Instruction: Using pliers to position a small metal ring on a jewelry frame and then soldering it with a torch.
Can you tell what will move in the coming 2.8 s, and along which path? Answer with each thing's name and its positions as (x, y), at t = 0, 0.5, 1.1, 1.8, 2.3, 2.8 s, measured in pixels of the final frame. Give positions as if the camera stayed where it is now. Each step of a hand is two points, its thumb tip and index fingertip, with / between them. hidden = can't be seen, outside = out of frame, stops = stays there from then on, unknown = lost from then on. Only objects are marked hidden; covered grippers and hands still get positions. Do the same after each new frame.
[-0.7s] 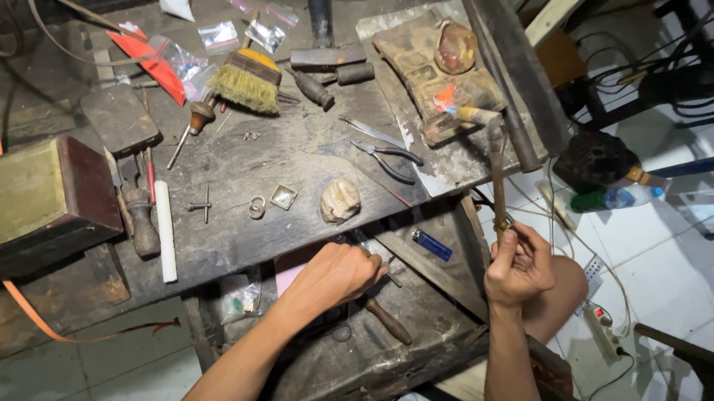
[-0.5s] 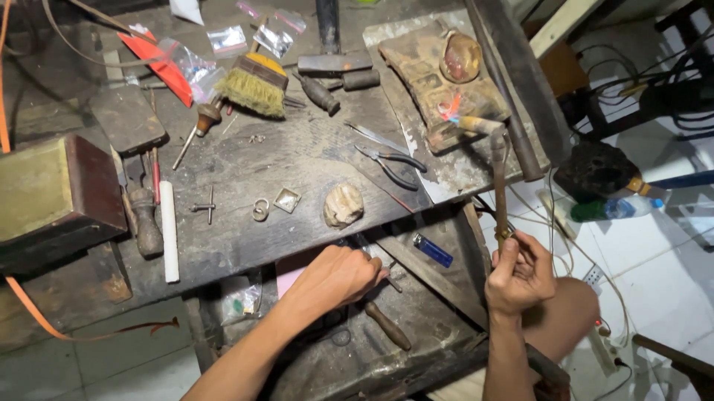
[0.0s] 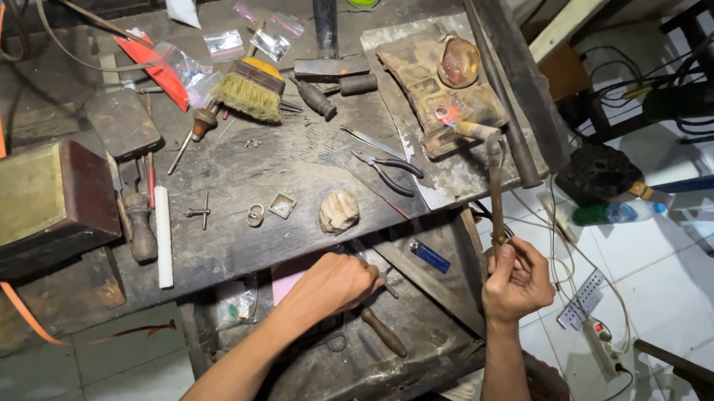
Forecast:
soldering torch: (495, 195) (522, 204) (585, 126) outside (494, 32) (494, 32)
left hand: (368, 283)/(362, 284) (379, 274)/(352, 285) (382, 274)/(352, 285) (388, 281)/(358, 292) (385, 287)/(368, 288) (392, 292)/(367, 294)
right hand: (510, 245)/(517, 239) (532, 245)/(536, 262) (611, 158)/(609, 168) (522, 37)/(527, 28) (421, 140)/(420, 137) (367, 150)/(364, 129)

